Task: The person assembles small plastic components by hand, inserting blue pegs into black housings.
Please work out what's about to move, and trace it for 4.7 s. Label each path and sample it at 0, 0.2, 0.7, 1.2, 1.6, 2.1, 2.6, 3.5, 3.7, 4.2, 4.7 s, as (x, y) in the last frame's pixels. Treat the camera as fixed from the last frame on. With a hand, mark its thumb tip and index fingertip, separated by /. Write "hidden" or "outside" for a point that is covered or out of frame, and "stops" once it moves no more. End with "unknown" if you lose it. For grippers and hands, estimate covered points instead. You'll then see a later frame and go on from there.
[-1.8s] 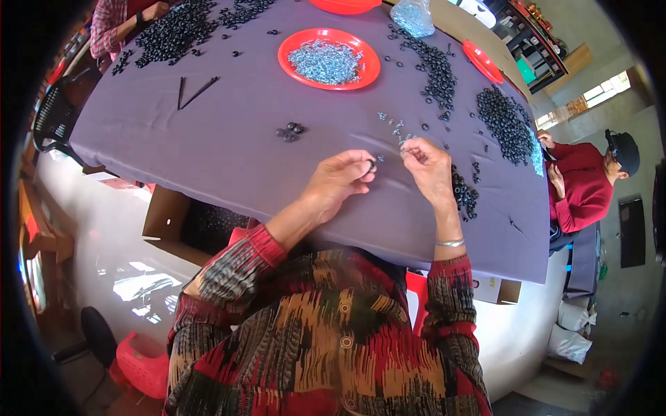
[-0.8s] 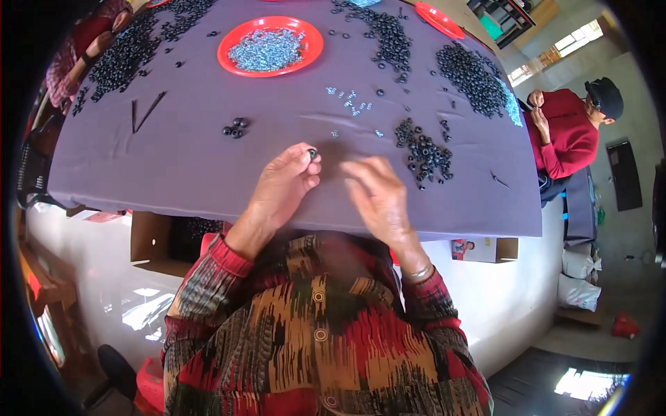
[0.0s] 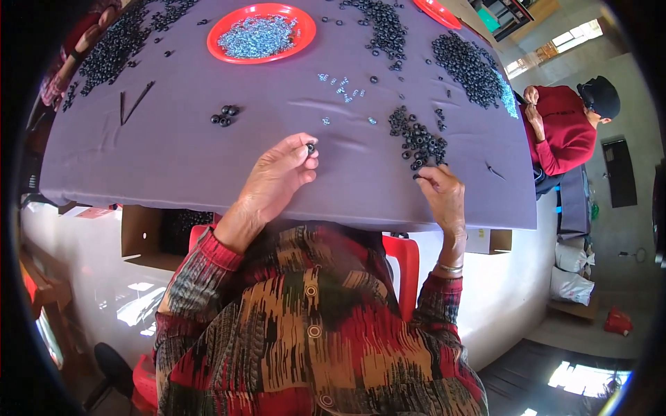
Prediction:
black plastic housing: (310, 148) (315, 152) (319, 151) (322, 153) (321, 151) (322, 153) (328, 158) hidden hidden (231, 111) (231, 111)
black plastic cap: (417, 176) (414, 177) (370, 161) (328, 150) (325, 150) (325, 152) (332, 156) hidden hidden hidden hidden
blue spring pegs: (371, 121) (371, 121) (371, 121) (371, 121) (371, 121) (371, 121) (371, 121) (371, 121) (371, 121) (371, 121) (363, 131)
left hand: (305, 147)/(314, 143) (307, 152)/(316, 146) (312, 151)/(321, 147) (314, 152)/(323, 147) (316, 155)/(323, 148) (317, 154)/(324, 147) (325, 160)/(329, 150) (231, 126)/(238, 115) (237, 123)/(241, 109) (284, 148)/(288, 138) (299, 151)/(303, 141)
right hand: (423, 180)/(425, 175) (420, 179)/(419, 173) (375, 164)/(373, 157) (330, 155)/(330, 145) (328, 156)/(333, 146) (335, 154)/(336, 146) (332, 151)/(317, 164) (459, 141)/(458, 144) (433, 160)/(434, 157) (398, 148)/(400, 144) (368, 132)/(366, 125)

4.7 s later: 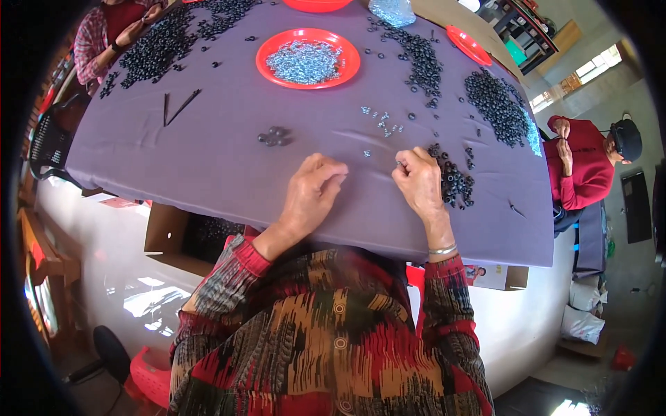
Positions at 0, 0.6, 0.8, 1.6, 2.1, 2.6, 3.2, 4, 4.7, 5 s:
blue spring pegs: (399, 164) (369, 177) (370, 173) (366, 176) (356, 166) (367, 172) (362, 175) (364, 175) (355, 172) (353, 175)
left hand: (339, 178)/(344, 169) (363, 172)/(367, 171) (365, 177)/(369, 170) (363, 181)/(358, 180) (350, 160)/(346, 176) (364, 179)/(361, 177) (357, 171)/(351, 188) (361, 176)/(356, 182) (350, 166)/(345, 172) (345, 174)/(345, 171)
right hand: (403, 165)/(402, 158) (374, 173)/(380, 160) (376, 166)/(366, 186) (371, 174)/(365, 189) (367, 176)/(368, 182) (375, 168)/(368, 186) (367, 177)/(368, 181) (368, 173)/(361, 190) (365, 178)/(369, 176) (398, 175)/(401, 171)

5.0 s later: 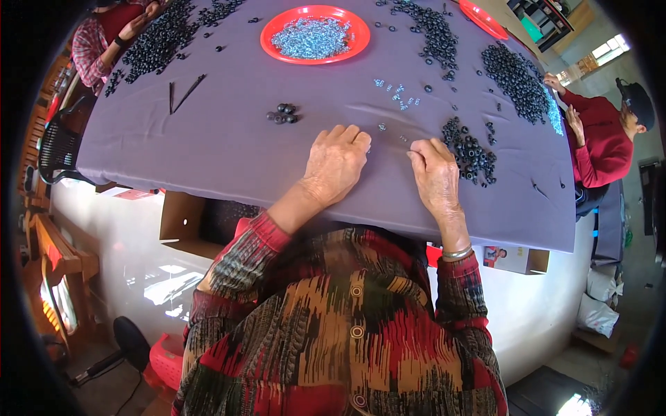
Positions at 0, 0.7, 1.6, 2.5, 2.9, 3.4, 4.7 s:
blue spring pegs: (382, 127) (375, 127) (376, 133) (374, 139) (371, 144) (380, 139) (380, 143)
left hand: (360, 150)/(360, 147) (350, 123)/(354, 116) (371, 134)/(370, 132) (370, 130)/(365, 148) (367, 136)/(353, 154) (378, 146)/(372, 150) (375, 142)/(366, 153)
right hand: (416, 151)/(419, 146) (382, 128)/(388, 126) (394, 125)/(389, 129) (381, 138)/(381, 140) (380, 142)/(379, 141) (390, 134)/(381, 144) (390, 135)/(381, 160)

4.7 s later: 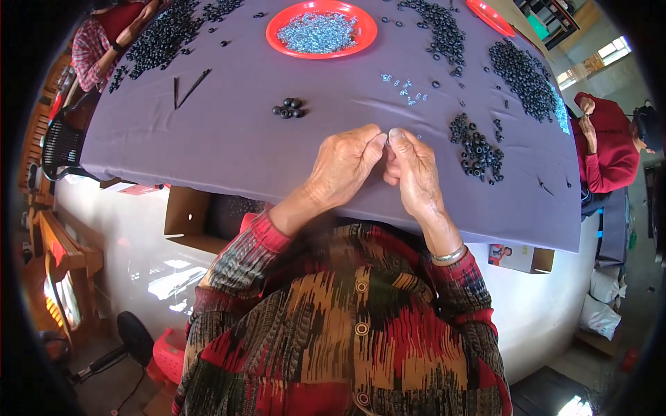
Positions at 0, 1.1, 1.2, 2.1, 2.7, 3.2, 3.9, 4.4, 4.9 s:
tangled blue spring pegs: hidden hidden hidden (410, 100) (410, 100) (410, 100) (401, 89) (396, 89) (379, 114)
left hand: (382, 136)/(373, 147) (384, 142)/(376, 148) (383, 142)/(374, 150) (375, 129)/(366, 157) (361, 116)/(363, 108) (351, 109)/(352, 101) (350, 109)/(353, 99) (354, 106)/(354, 97) (376, 115)/(371, 118)
right hand: (397, 130)/(388, 155) (397, 134)/(392, 159) (396, 135)/(392, 160) (401, 134)/(394, 148) (420, 120)/(422, 114) (420, 105)/(418, 100) (408, 88)/(407, 84) (404, 93)/(402, 86) (382, 118)/(382, 113)

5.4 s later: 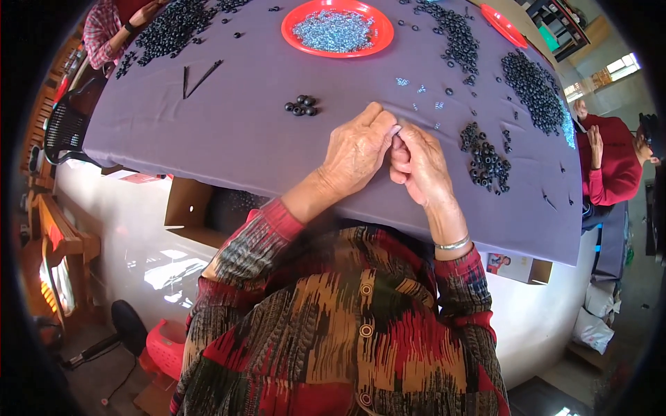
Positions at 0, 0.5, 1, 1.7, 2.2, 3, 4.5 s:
left hand: (391, 128)/(388, 128) (389, 128)/(381, 133) (386, 127)/(378, 135) (397, 114)/(389, 130) (401, 123)/(395, 126) (404, 129)/(399, 128) (403, 129)/(389, 152)
right hand: (404, 119)/(395, 141) (398, 129)/(393, 140) (397, 132)/(392, 140) (402, 129)/(402, 128) (414, 126)/(402, 139) (411, 130)/(406, 144) (414, 137)/(410, 139)

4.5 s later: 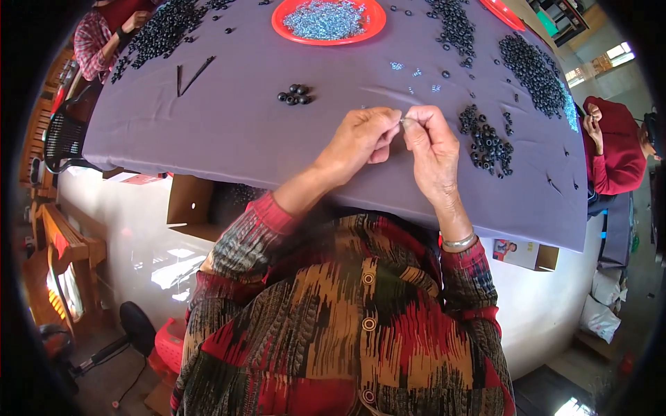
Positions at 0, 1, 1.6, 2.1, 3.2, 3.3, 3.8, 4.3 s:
black plastic housing: hidden hidden hidden hidden (484, 166) (484, 165) (460, 166) (397, 159)
left hand: (398, 111)/(385, 135) (401, 145)/(389, 143) (391, 138)/(390, 124) (365, 113)/(362, 101) (387, 170)/(376, 176) (387, 171)/(376, 176) (403, 165)/(408, 160) (392, 167)/(398, 149)
right hand: (410, 119)/(407, 122) (413, 108)/(415, 102) (408, 65)/(406, 62) (426, 61)/(424, 56) (489, 173)/(490, 161) (488, 172)/(490, 161) (463, 173)/(464, 164) (399, 165)/(406, 157)

